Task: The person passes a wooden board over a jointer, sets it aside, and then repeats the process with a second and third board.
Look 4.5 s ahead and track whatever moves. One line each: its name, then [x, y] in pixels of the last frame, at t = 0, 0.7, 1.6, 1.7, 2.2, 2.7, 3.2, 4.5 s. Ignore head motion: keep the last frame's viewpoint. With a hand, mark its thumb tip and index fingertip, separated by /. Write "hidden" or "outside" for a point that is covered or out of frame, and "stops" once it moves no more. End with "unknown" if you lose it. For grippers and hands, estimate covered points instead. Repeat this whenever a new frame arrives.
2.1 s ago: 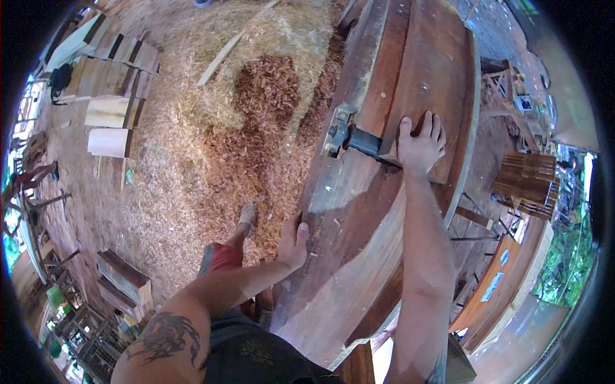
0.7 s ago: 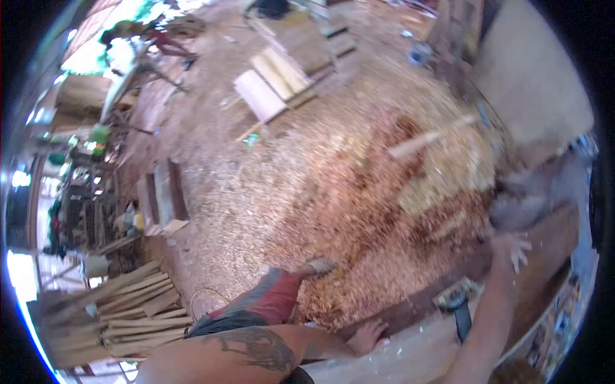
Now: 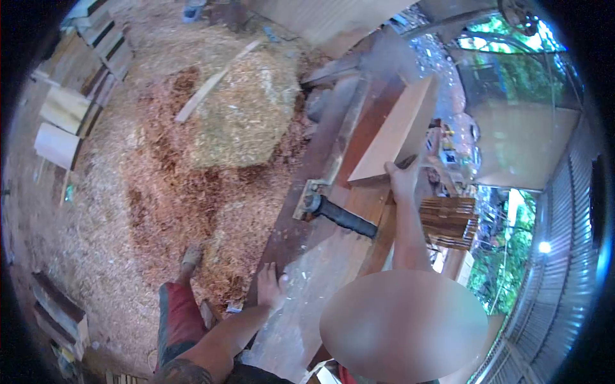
wide wooden board with one pale face: [402, 127] [408, 136] [272, 352] [266, 359] [265, 374] [282, 382] outside outside
left hand: [284, 276]/[271, 263] [284, 275]/[271, 263] [235, 321]/[231, 299] [232, 316]/[231, 296] [258, 309]/[259, 294] [291, 324]/[286, 308] [301, 344]/[303, 329] [317, 351]/[306, 338]
right hand: [387, 163]/[419, 155] [392, 173]/[404, 175] outside outside outside outside outside outside

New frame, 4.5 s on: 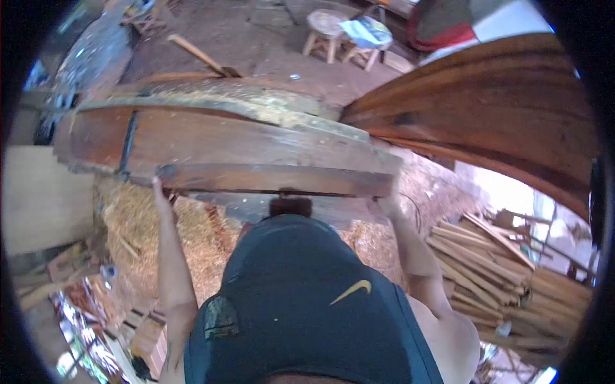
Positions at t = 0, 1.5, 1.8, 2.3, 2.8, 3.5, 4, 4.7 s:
wide wooden board with one pale face: [279, 180] [261, 173] [258, 167] [254, 163] [238, 151] [254, 169] [258, 129] [260, 116]
left hand: [156, 179]/[167, 177] [161, 166]/[177, 167] [159, 167]/[174, 164] [157, 169]/[169, 167] [160, 166]/[170, 163] [218, 168]/[236, 166] [228, 129]/[242, 138] [220, 110]/[224, 116]
right hand: [380, 193]/[377, 188] [372, 190]/[369, 159] [361, 197]/[362, 167] [363, 193]/[360, 163] [349, 164]/[355, 151] [371, 192]/[366, 165] [363, 169]/[362, 141] [354, 151]/[352, 123]

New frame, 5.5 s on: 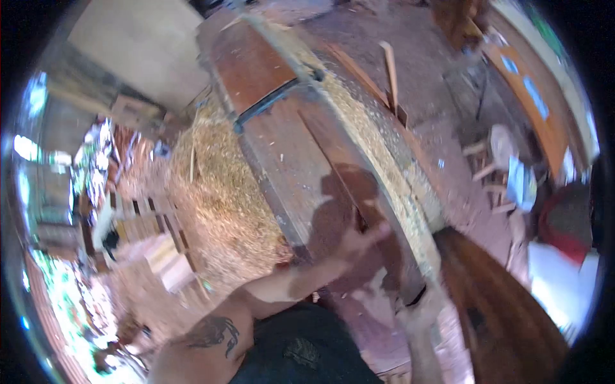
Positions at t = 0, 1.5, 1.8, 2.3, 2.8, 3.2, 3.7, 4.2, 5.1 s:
wide wooden board with one pale face: [360, 192] [279, 94] [266, 75] [254, 55] [247, 46] [238, 43] [238, 41] [214, 92] [384, 316]
left hand: [385, 220]/[369, 202] [308, 101]/[293, 107] [287, 72]/[281, 84] [266, 45]/[269, 57] [255, 34]/[258, 46] [219, 87]/[211, 87] [257, 175]/[251, 177] [262, 174]/[257, 179] [381, 321]/[365, 304]
right hand: [401, 296]/[425, 276] [336, 166]/[355, 143] [311, 124]/[326, 103] [281, 83]/[295, 68] [268, 64]/[283, 51] [259, 56]/[275, 42] [257, 52]/[275, 37] [238, 124]/[255, 94] outside/[417, 383]

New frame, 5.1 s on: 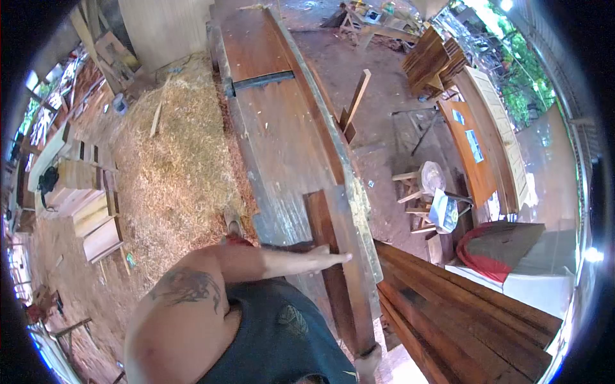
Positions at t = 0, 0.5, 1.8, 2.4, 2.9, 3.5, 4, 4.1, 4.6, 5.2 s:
wide wooden board with one pale face: [341, 269] [348, 201] [299, 82] [285, 51] [270, 32] [259, 21] [225, 37] [216, 34] [218, 33] [218, 89]
left hand: [351, 256]/[326, 255] [363, 208]/[331, 194] [309, 72]/[295, 81] [291, 38]/[283, 50] [272, 25]/[276, 35] [207, 142]/[208, 143] [184, 223]/[185, 228] [178, 199]/[181, 202] [179, 236]/[181, 238] [167, 192]/[169, 193]
right hand: [356, 352]/[373, 343] [371, 290]/[392, 275] [327, 147]/[345, 132] [306, 91]/[320, 79] [289, 57]/[303, 50] [271, 33]/[289, 28] [241, 27]/[248, 31] [232, 19]/[236, 25] [233, 8]/[236, 14] [248, 131]/[267, 104]

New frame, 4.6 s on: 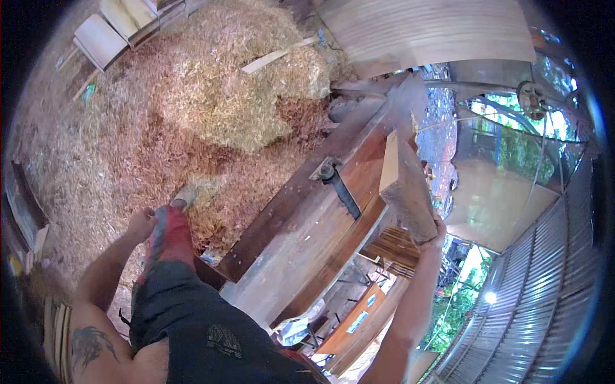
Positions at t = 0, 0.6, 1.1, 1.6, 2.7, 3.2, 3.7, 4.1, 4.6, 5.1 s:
wide wooden board with one pale face: [406, 184] [344, 218] [255, 322] [243, 353] [231, 344] [255, 336] [269, 321] [277, 315] [285, 311] [296, 286]
left hand: [156, 219]/[152, 214] [201, 205]/[199, 197] [294, 278]/[290, 260] [306, 324]/[301, 303] [258, 318]/[271, 309] [270, 326]/[286, 316] [295, 300]/[310, 291] [305, 288]/[320, 279] [300, 297]/[319, 284] [313, 285]/[331, 269]
right hand: [435, 213]/[426, 205] [317, 286]/[343, 284] [228, 383]/[249, 383] outside/[198, 381] [197, 377]/[190, 376] [222, 370]/[212, 370] [230, 352]/[226, 351] [242, 346]/[237, 347] [249, 347]/[240, 348] [249, 334]/[241, 330]

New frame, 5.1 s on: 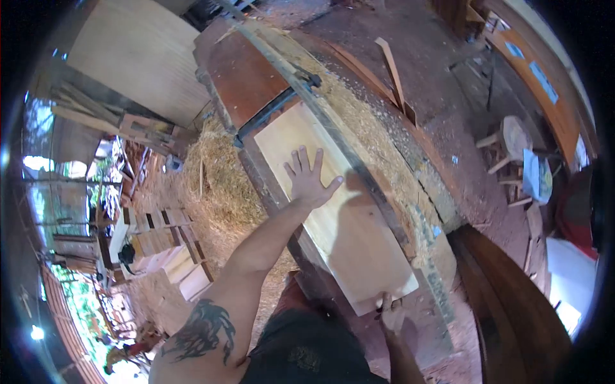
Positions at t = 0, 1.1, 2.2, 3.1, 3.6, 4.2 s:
wide wooden board with one pale face: [332, 206] [298, 161] [264, 122] [225, 79] [205, 78] [201, 80]
left hand: [340, 180]/[318, 149] [305, 131]/[285, 109] unknown
right hand: [387, 295]/[386, 296] [350, 257]/[356, 254] [278, 190]/[282, 173] [236, 106]/[238, 95] [206, 109]/[211, 90] [207, 112]/[202, 100]

